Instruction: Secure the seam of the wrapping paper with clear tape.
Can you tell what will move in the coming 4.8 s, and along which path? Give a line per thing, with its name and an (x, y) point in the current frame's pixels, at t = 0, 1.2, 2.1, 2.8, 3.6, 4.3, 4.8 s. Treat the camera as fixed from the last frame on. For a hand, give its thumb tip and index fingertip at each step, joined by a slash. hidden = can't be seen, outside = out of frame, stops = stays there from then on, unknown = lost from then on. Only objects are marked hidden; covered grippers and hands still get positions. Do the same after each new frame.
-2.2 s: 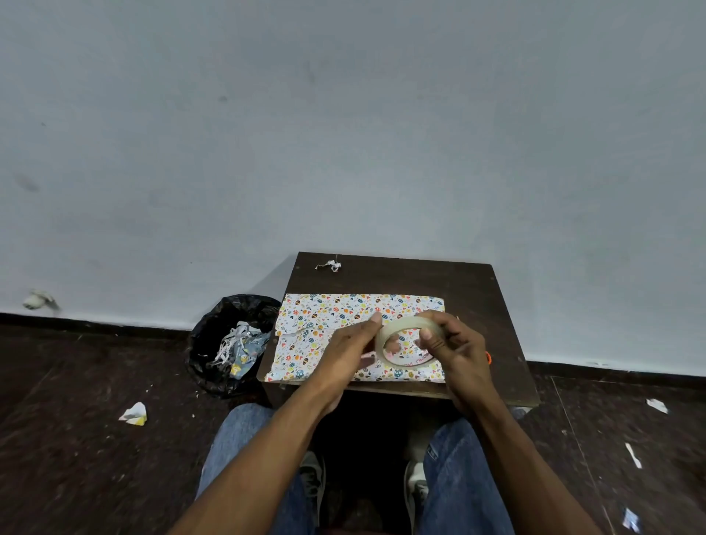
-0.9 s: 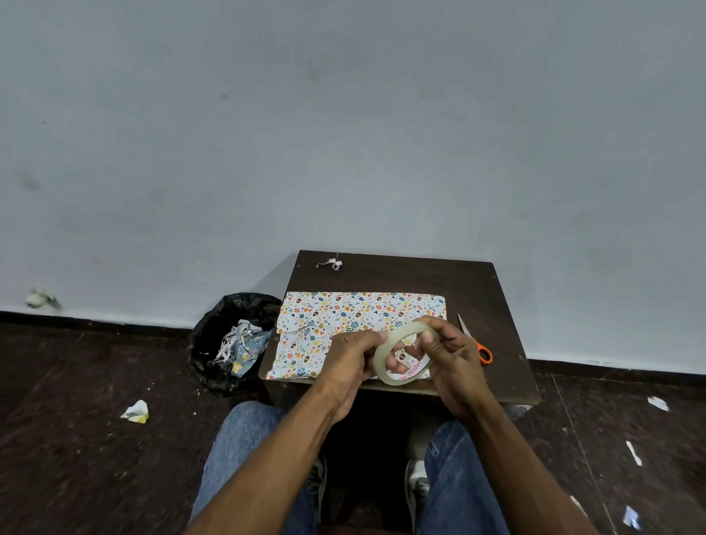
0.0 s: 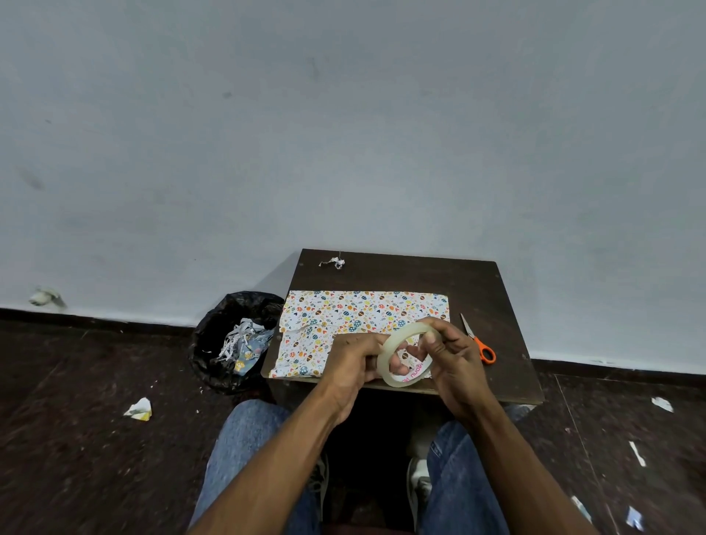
clear tape roll: (408, 354) (412, 364) (421, 358) (425, 364) (403, 353) (397, 354) (392, 357)
left hand: (382, 350)/(406, 351) (389, 338)/(387, 341) (388, 338)/(394, 334) (389, 345)/(388, 342) (394, 355)/(406, 342) (397, 356)/(411, 353) (382, 345)/(400, 356)
right hand: (424, 335)/(413, 326) (421, 336)/(416, 338) (427, 329)/(418, 328) (429, 333)/(420, 336) (400, 352)/(402, 337) (390, 371)/(399, 333) (379, 388)/(392, 339)

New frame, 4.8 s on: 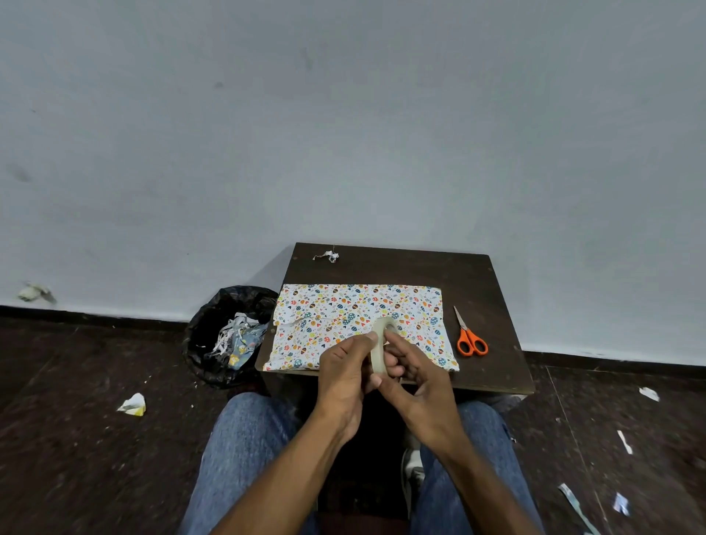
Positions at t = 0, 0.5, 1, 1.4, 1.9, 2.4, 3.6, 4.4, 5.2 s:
clear tape roll: (385, 349) (385, 349) (382, 352) (390, 344) (387, 349) (395, 363) (401, 364) (403, 364) (393, 369)
left hand: (375, 337)/(393, 347) (378, 349)/(393, 346) (370, 340)/(385, 349) (387, 336)/(404, 341) (388, 337)/(370, 337) (392, 335)/(395, 333) (385, 338)/(393, 333) (380, 341)/(387, 340) (385, 345)/(393, 361)
right hand: (373, 379)/(385, 331) (373, 380)/(383, 332) (370, 386)/(377, 337) (385, 374)/(392, 330) (399, 353)/(392, 337) (407, 338)/(396, 329) (407, 336)/(398, 326) (410, 336)/(398, 329) (399, 345)/(389, 333)

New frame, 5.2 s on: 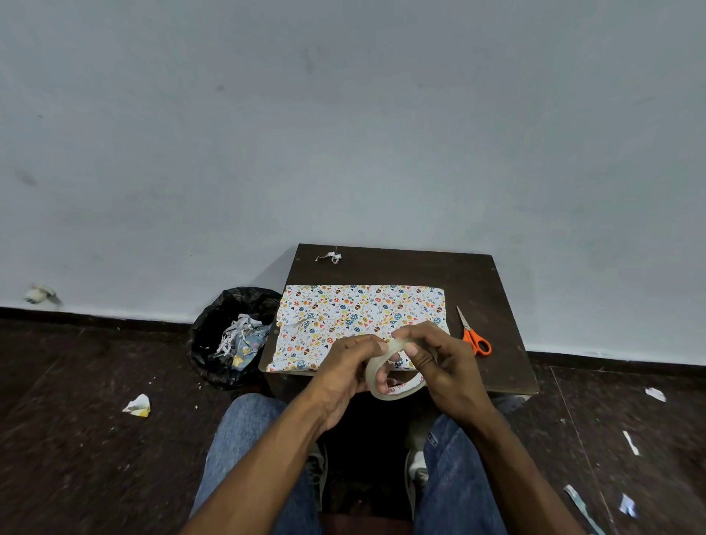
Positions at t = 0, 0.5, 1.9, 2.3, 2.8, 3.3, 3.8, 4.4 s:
left hand: (388, 346)/(396, 361) (385, 353)/(405, 354) (395, 358)/(399, 367) (395, 350)/(402, 367) (397, 360)/(396, 368) (398, 350)/(400, 365) (404, 341)/(399, 372) (398, 356)/(393, 375)

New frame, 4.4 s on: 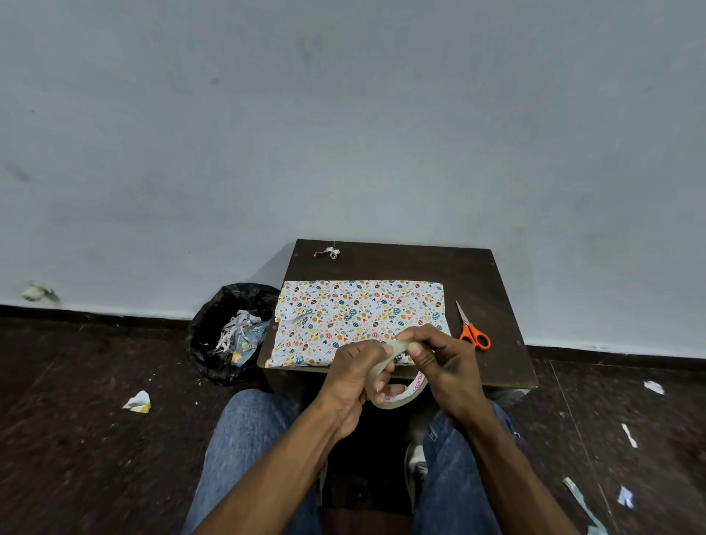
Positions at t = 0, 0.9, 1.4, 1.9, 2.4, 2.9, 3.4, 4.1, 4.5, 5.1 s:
clear tape roll: (397, 374) (410, 340) (411, 337) (410, 336) (419, 333) (414, 334) (407, 337) (403, 347) (397, 355) (391, 364)
left hand: (396, 351)/(392, 370) (387, 323)/(392, 309) (382, 331)/(387, 327) (376, 330)/(378, 330) (377, 340)/(373, 344) (387, 327)/(393, 333) (377, 339)/(386, 336) (376, 336)/(370, 335) (381, 343)/(376, 341) (390, 338)/(389, 329)
right hand: (406, 344)/(396, 336) (401, 348)/(403, 332) (396, 351)/(399, 340) (393, 356)/(392, 342) (402, 353)/(403, 340) (392, 362)/(390, 350) (389, 365)/(397, 349) (390, 369)/(394, 348) (383, 366)/(382, 336) (376, 364)/(382, 333)

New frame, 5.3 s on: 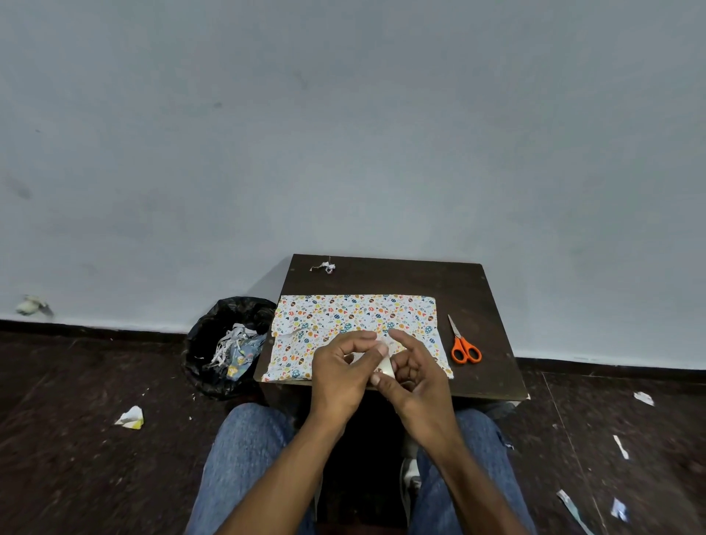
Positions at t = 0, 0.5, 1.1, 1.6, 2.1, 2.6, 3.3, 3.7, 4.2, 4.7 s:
clear tape roll: (384, 370) (394, 357) (407, 344) (404, 340) (402, 341) (392, 349) (388, 358) (385, 358) (385, 361) (385, 367)
orange-handled scissors: (461, 344) (461, 344) (461, 344) (461, 344) (461, 344) (460, 339) (463, 330) (444, 336) (430, 338) (425, 338)
left hand: (387, 347)/(385, 343) (385, 323)/(389, 330) (406, 303)/(407, 312) (400, 286)/(404, 289) (407, 315)/(404, 270) (392, 314)/(393, 274) (393, 317)/(395, 283) (391, 315)/(395, 283) (391, 320)/(397, 285) (394, 327)/(401, 290)
right hand: (371, 377)/(385, 334) (381, 347)/(385, 322) (405, 323)/(397, 314) (402, 324)/(398, 310) (393, 345)/(403, 300) (461, 347)/(467, 356) (463, 346)/(471, 353) (441, 358)/(459, 361) (433, 363)/(462, 352) (427, 359)/(462, 354)

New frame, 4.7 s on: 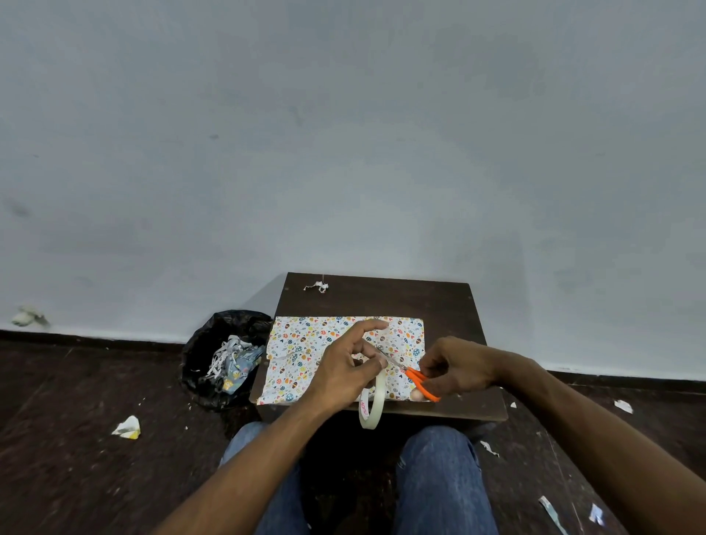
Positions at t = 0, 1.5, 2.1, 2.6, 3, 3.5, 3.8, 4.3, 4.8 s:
clear tape roll: (373, 398) (402, 361) (413, 353) (409, 351) (409, 355) (455, 333) (461, 338) stops
orange-handled scissors: (409, 373) (462, 377) stops
small strip of clear tape: (382, 335) (370, 313) (370, 303) (365, 304) (374, 309) (370, 328) (372, 331) (378, 340) (374, 353)
left hand: (382, 359)/(388, 325) (384, 358)/(371, 310) (397, 347)/(357, 294) (396, 343)/(355, 300) (399, 341)/(371, 306) (382, 352)/(369, 322) (379, 357)/(370, 328) (376, 370)/(374, 337) (367, 370)/(372, 345)
right hand: (412, 390)/(444, 386) (385, 382)/(412, 399) (389, 370)/(407, 388) (386, 372)/(409, 385) (391, 381)/(406, 388) (440, 347)/(452, 358) (447, 345)/(454, 340) (380, 335)/(380, 346) (379, 357)/(382, 366)

